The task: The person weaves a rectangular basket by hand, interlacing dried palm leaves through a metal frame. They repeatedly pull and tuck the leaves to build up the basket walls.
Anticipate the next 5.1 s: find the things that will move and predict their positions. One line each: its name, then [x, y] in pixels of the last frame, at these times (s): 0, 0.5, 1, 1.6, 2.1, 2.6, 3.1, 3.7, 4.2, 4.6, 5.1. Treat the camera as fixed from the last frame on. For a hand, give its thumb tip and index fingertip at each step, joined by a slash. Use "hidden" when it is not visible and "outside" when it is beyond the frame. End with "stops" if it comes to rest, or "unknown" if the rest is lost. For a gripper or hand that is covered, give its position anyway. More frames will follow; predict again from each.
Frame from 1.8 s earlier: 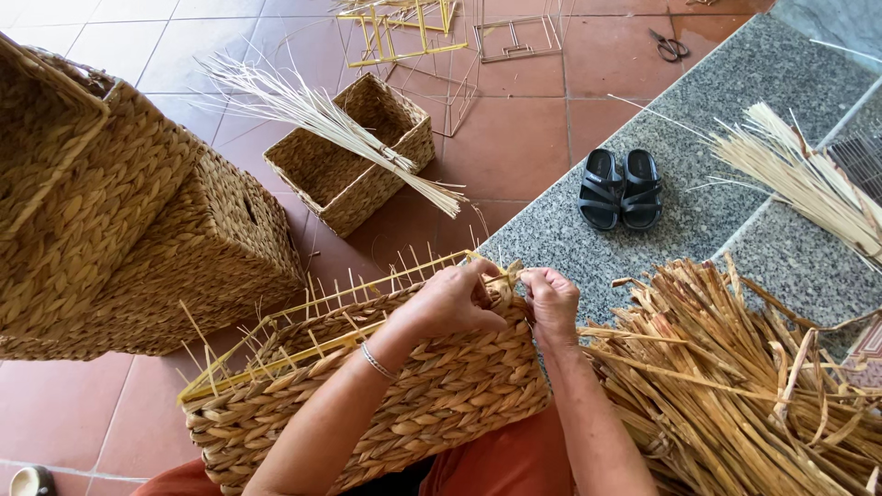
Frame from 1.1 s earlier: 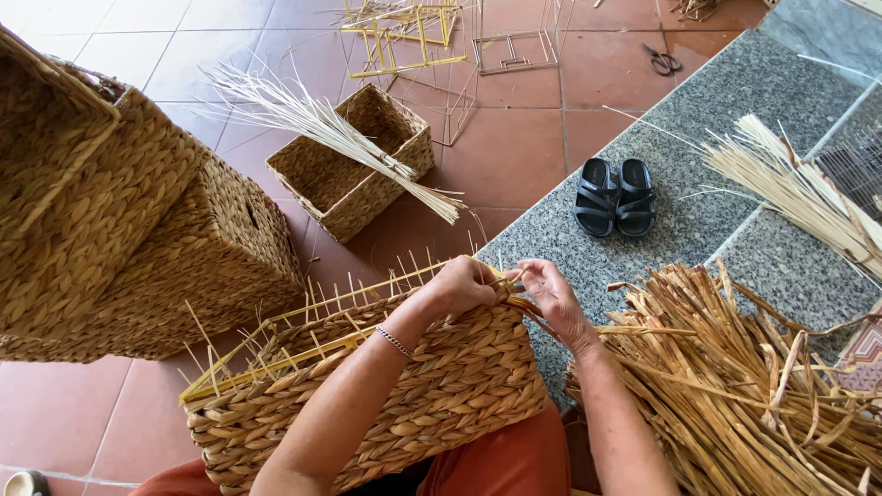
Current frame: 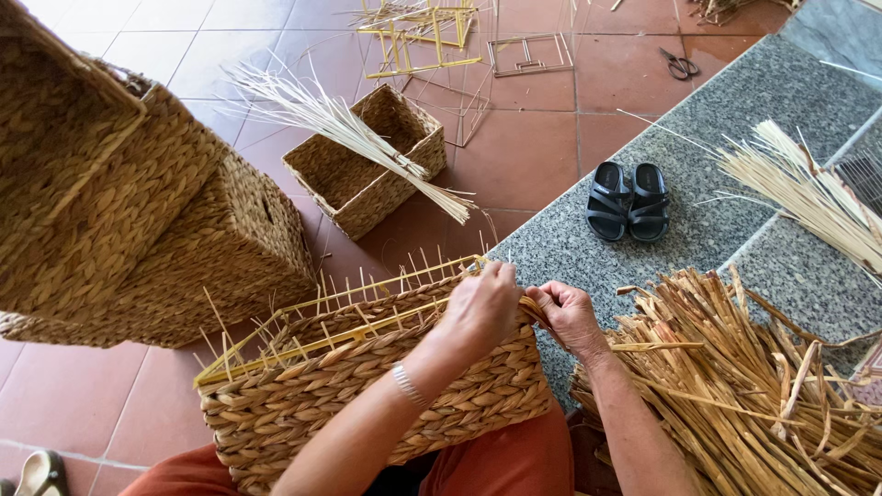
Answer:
unfinished woven basket with yellow metal frame: [378, 378] [372, 370] [449, 344] [415, 407] [391, 434] [413, 422] [394, 439] [414, 433] [424, 422] [425, 423] [416, 429]
dried palm leaf weaving strands: [532, 306] [533, 309] [401, 416] [359, 464] [303, 432] [367, 427] [353, 460] [375, 476] [392, 436] [394, 429] [410, 444]
left hand: [512, 284]/[507, 279] [506, 278]/[499, 292] [315, 328]/[325, 331] [304, 376]/[311, 358] [306, 390]/[322, 369] [319, 424]/[335, 383] [327, 448]/[332, 412] [323, 451]/[318, 442] [346, 393]/[346, 365] [334, 429]/[360, 390] [363, 433]/[359, 401]
right hand: [531, 291]/[527, 300] [541, 301]/[530, 308] [567, 333]/[597, 292] outside [300, 461]/[298, 450] [389, 428]/[383, 400] [345, 429]/[330, 415] [363, 411]/[387, 395] [369, 472]/[395, 443] [411, 455]/[404, 427] [409, 394]/[415, 386]

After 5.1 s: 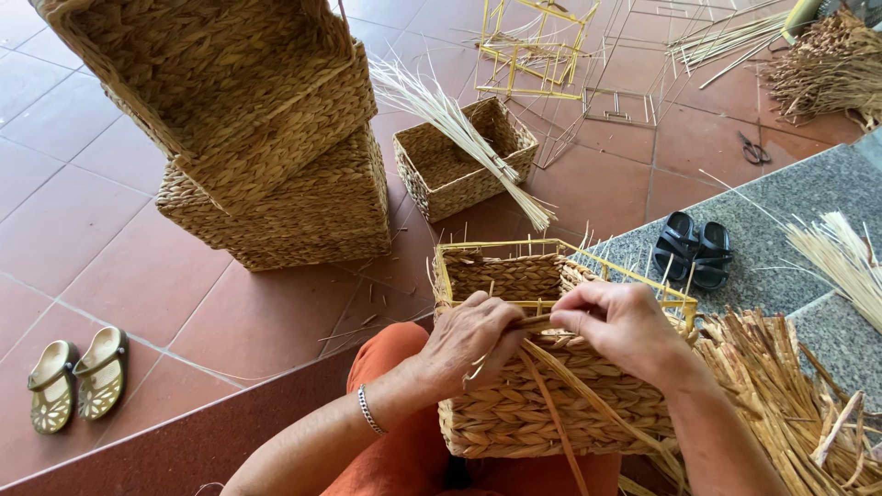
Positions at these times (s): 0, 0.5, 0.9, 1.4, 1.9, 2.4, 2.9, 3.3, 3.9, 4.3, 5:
unfinished woven basket with yellow metal frame: [560, 350] [562, 349] [564, 348] [566, 346] [563, 347] [565, 340] [566, 351] [566, 343] [575, 338] [577, 332] [581, 332]
dried palm leaf weaving strands: [551, 361] [543, 367] [561, 359] [590, 376] [575, 355] [560, 315] [567, 351] [529, 326] [504, 313] [480, 280] [558, 271]
left hand: [515, 342]/[518, 316] [502, 332]/[499, 324] [513, 309]/[513, 300] [524, 313]/[532, 309] [522, 318]/[530, 314] [515, 291]/[530, 292] [527, 331]/[541, 328] [483, 264]/[481, 269] [483, 264]/[493, 245] [441, 167]/[443, 196] [556, 308]/[539, 307]
right hand: [556, 323]/[558, 320] [523, 324]/[542, 323] [548, 402]/[581, 362] [670, 440]/[674, 419] [562, 359]/[568, 346] [528, 356]/[535, 334] [524, 359]/[530, 340] [534, 353]/[536, 360] [523, 363]/[530, 339] [538, 357]/[550, 348] [558, 354]/[563, 337]

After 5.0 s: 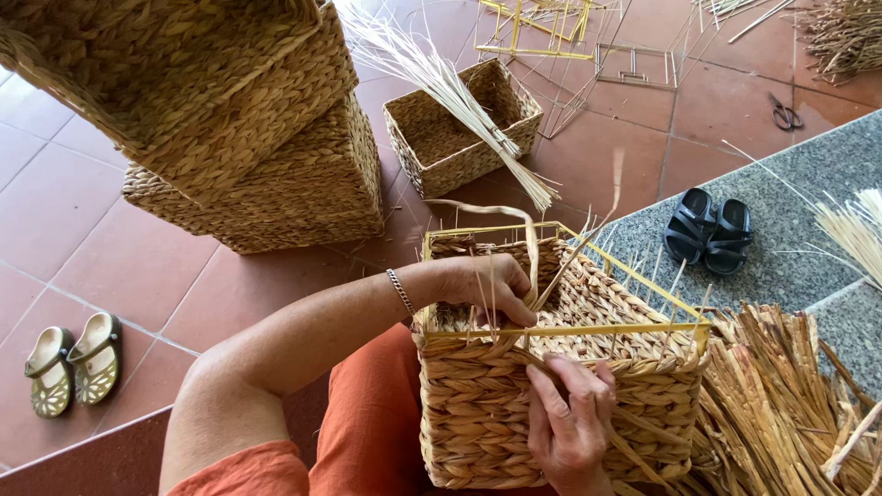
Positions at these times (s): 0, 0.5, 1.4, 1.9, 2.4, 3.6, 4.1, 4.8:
unfinished woven basket with yellow metal frame: [557, 355] [550, 355] [543, 374] [539, 375] [533, 388] [509, 380] [490, 396] [520, 390]
dried palm leaf weaving strands: [535, 282] [569, 304] [555, 380] [567, 385] [543, 464] [446, 351] [411, 403] [451, 411]
left hand: [532, 324]/[514, 323] [558, 299]/[550, 323] [460, 378]/[457, 303] [453, 378]/[442, 359] [479, 423]/[473, 386] [402, 353]/[420, 370] [374, 445]/[394, 433] [515, 365]/[536, 365]
right hand: [529, 382]/[532, 366] [574, 356]/[583, 345] [567, 381]/[567, 364] [591, 420]/[613, 415] [553, 455]/[565, 444] [521, 333]/[528, 315] [507, 369]/[509, 357] [537, 363]/[536, 320]

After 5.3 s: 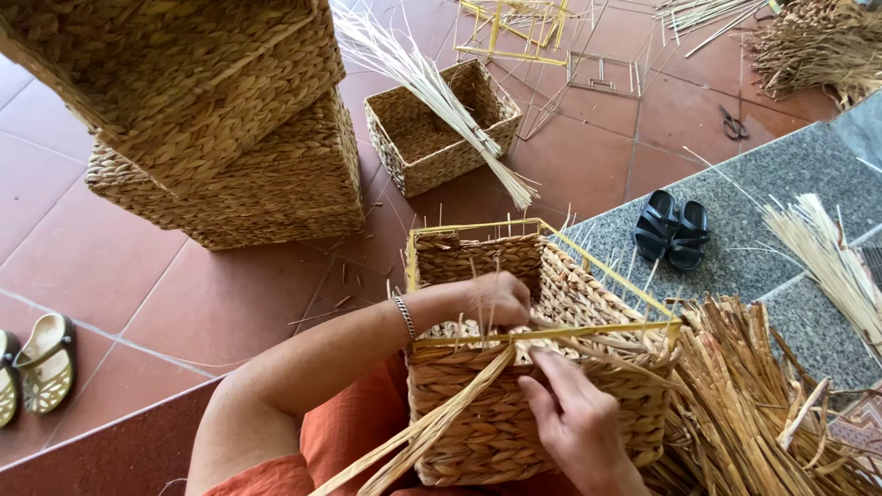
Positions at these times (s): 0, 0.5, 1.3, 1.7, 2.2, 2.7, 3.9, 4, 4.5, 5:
unfinished woven basket with yellow metal frame: [537, 353] [544, 349] [557, 346] [555, 347] [563, 348] [539, 342] [506, 349] [508, 348] [513, 353] [501, 358]
dried palm leaf weaving strands: [462, 393] [468, 388] [472, 387] [471, 394] [470, 398] [445, 356] [429, 382] [425, 393] [419, 404] [401, 427]
left hand: [521, 325]/[520, 326] [499, 263]/[486, 271] [469, 312]/[461, 296] [454, 340]/[453, 341] [447, 358]/[432, 353] [435, 325]/[432, 326] [488, 314]/[478, 319] [514, 342]/[518, 332] [409, 399]/[407, 392] [393, 392]/[386, 390]
right hand: [524, 377]/[534, 348] [521, 365]/[525, 331] [533, 362]/[531, 330] [530, 364]/[529, 333] [529, 369]/[529, 336] [508, 354]/[512, 318] [465, 378]/[465, 341] [467, 375]/[462, 352] [471, 370]/[473, 336] [483, 379]/[493, 354]

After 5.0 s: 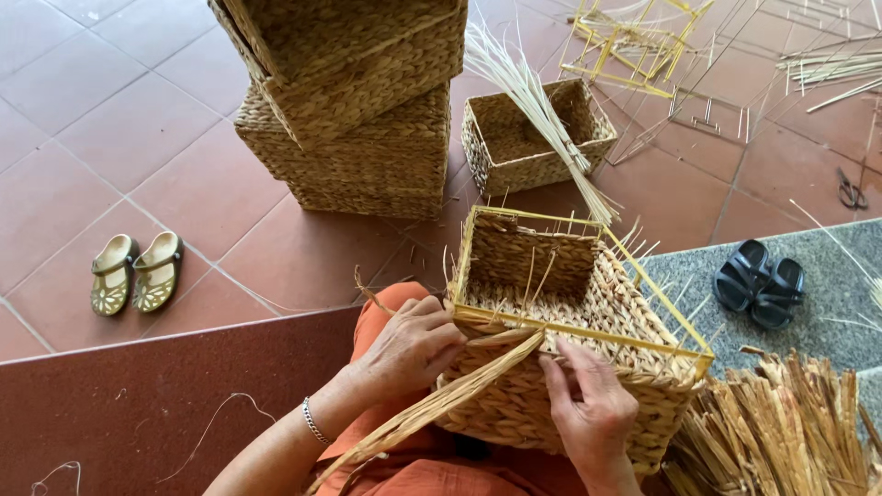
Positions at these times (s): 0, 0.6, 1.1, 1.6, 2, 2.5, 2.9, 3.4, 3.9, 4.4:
unfinished woven basket with yellow metal frame: [568, 342] [565, 336] [564, 330] [567, 332] [565, 333] [563, 335] [562, 329] [558, 328] [568, 322] [552, 328]
dried palm leaf weaving strands: [462, 386] [486, 393] [410, 330] [445, 345] [451, 345] [465, 323] [457, 316] [466, 360] [456, 350] [406, 375]
left hand: [461, 351]/[455, 348] [532, 328]/[529, 315] [471, 364]/[478, 330] [441, 342]/[435, 340] [446, 377]/[453, 356] [493, 328]/[496, 290] [486, 388]/[500, 359] [453, 363]/[445, 352] [462, 391]/[441, 370] [372, 408]/[383, 367]
right hand: [543, 360]/[558, 338] [540, 339]/[543, 321] [517, 345]/[516, 326] [521, 323]/[545, 318] [517, 347]/[513, 327] [522, 343]/[519, 330] [507, 336]/[509, 323] [499, 329]/[506, 333] [500, 320]/[504, 314] [488, 361]/[472, 331]

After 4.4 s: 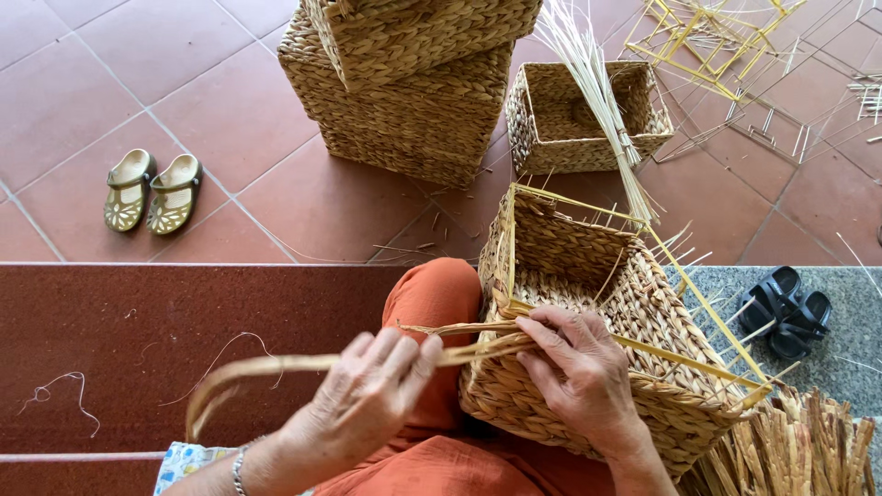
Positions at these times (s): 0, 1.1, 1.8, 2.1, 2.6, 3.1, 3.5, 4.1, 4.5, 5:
dried palm leaf weaving strands: [448, 350] [530, 312] [530, 335] [531, 334] [542, 340] [493, 303] [508, 313] [472, 297] [482, 328] [452, 315]
left hand: [408, 376]/[426, 338] [502, 350]/[517, 331] [511, 308]/[529, 314] [509, 310]/[528, 311] [493, 305]/[497, 298] [417, 249]/[421, 248] [458, 284]/[470, 271] [412, 273]/[404, 260] [473, 334]/[469, 325] [490, 380]/[511, 346]
right hand: [532, 353]/[524, 319] [533, 360]/[526, 349] [517, 363]/[531, 365] [507, 358]/[525, 354] [542, 362]/[563, 357] [552, 352]/[602, 335] [591, 346]/[625, 324] [528, 344]/[537, 316] [513, 314]/[519, 304] [520, 315]/[519, 310]

